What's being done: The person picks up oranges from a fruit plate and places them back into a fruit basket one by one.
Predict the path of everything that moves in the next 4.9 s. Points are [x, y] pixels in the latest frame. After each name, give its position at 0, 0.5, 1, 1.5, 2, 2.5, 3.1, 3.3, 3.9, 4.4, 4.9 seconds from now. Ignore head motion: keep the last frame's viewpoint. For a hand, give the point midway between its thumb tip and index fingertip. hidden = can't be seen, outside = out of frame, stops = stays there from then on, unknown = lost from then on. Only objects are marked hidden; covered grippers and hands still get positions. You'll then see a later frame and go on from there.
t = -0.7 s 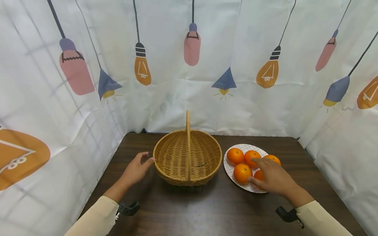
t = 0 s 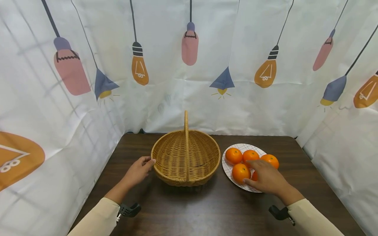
orange: [240, 173] [240, 173] [241, 173] [240, 173] [238, 171] [235, 164] [232, 156] [231, 153] [224, 149] [220, 149] [215, 149]
right hand: [241, 174] [238, 174] [237, 175] [237, 175] [234, 173] [231, 165] [227, 157] [226, 154] [220, 150] [215, 149] [210, 150]

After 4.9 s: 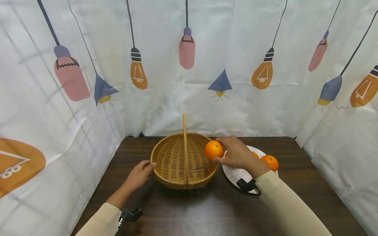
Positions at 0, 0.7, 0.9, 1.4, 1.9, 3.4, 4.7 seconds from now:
orange: [214, 151] [211, 155] [210, 156] [211, 158] [210, 159] [182, 166] [182, 166]
right hand: [209, 151] [204, 155] [203, 156] [202, 158] [203, 158] [214, 160] [247, 167]

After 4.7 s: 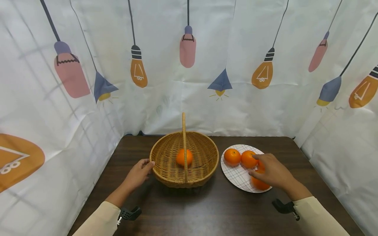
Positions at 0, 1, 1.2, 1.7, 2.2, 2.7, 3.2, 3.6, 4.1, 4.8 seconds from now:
orange: [260, 180] [260, 180] [260, 180] [260, 179] [260, 179] [255, 170] [247, 163] [240, 158] [232, 154] [220, 151]
right hand: [246, 166] [258, 177] [257, 180] [257, 181] [256, 181] [251, 172] [243, 165] [237, 159] [228, 154] [216, 151]

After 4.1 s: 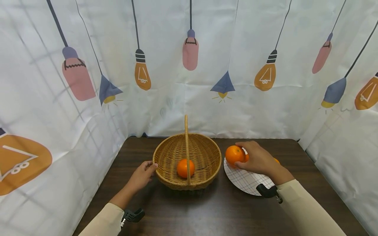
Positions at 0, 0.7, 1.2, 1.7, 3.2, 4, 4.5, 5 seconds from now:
orange: [234, 155] [223, 152] [214, 154] [211, 157] [196, 171] stops
right hand: [231, 155] [218, 152] [209, 154] [205, 157] [212, 160] [228, 160] [240, 161] [252, 162]

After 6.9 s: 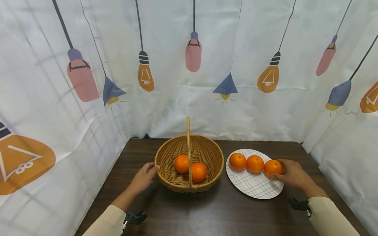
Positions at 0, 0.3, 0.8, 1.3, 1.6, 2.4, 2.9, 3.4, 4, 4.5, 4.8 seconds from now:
orange: [273, 168] [273, 169] [275, 169] [273, 164] [272, 161] [263, 158] [256, 155] [250, 153] [243, 151] [237, 150] [234, 149]
right hand: [272, 171] [272, 170] [273, 170] [271, 166] [269, 163] [260, 158] [253, 155] [247, 153] [240, 152] [234, 151] [230, 150]

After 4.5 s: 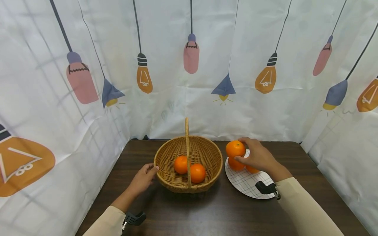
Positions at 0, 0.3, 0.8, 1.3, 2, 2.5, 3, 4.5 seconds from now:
orange: [236, 150] [232, 149] [226, 149] [220, 149] [214, 152] [213, 153] [192, 159] [192, 159]
right hand: [232, 151] [229, 150] [223, 149] [215, 150] [208, 152] [208, 152] [210, 154] [235, 159]

